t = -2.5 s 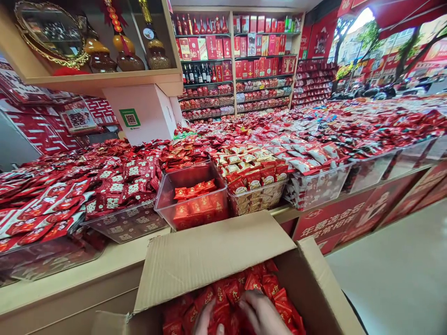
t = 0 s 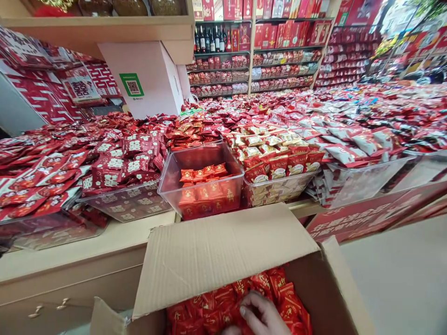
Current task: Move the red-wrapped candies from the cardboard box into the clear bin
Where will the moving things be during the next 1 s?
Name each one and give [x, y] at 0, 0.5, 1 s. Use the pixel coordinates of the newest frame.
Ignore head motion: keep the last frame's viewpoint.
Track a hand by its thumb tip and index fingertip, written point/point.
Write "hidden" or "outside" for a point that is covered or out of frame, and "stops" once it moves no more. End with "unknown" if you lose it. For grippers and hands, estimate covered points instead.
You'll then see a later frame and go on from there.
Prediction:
right hand: [242, 312]/[243, 319] [249, 333]/[239, 330] outside/[234, 315]

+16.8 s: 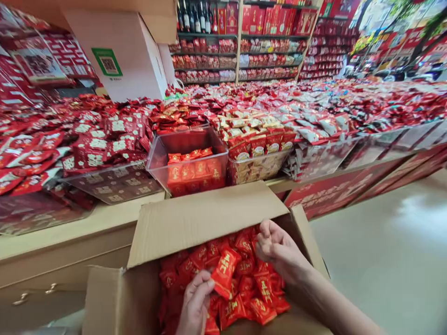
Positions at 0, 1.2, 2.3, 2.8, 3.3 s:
left hand: [213, 282]/[211, 291] [205, 274]/[215, 273] unknown
right hand: [264, 250]/[270, 240] [233, 289]/[225, 274] [224, 266]/[239, 276] [227, 262]/[231, 267] [252, 269]/[252, 271]

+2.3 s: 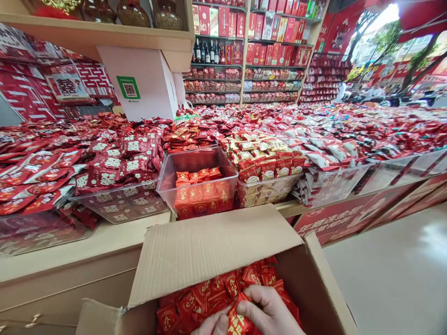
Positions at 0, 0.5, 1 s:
red-wrapped candies with gold lettering: [237, 318] [237, 309] hidden
right hand: [236, 305]/[253, 319] [238, 297]/[241, 304] [265, 308]/[265, 311]

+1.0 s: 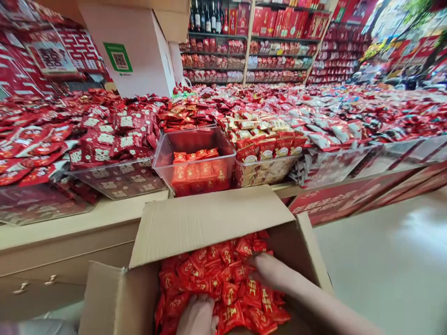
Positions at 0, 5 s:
left hand: [212, 320]/[217, 308] [145, 243]/[150, 235]
right hand: [254, 275]/[253, 277] [212, 271]/[204, 267]

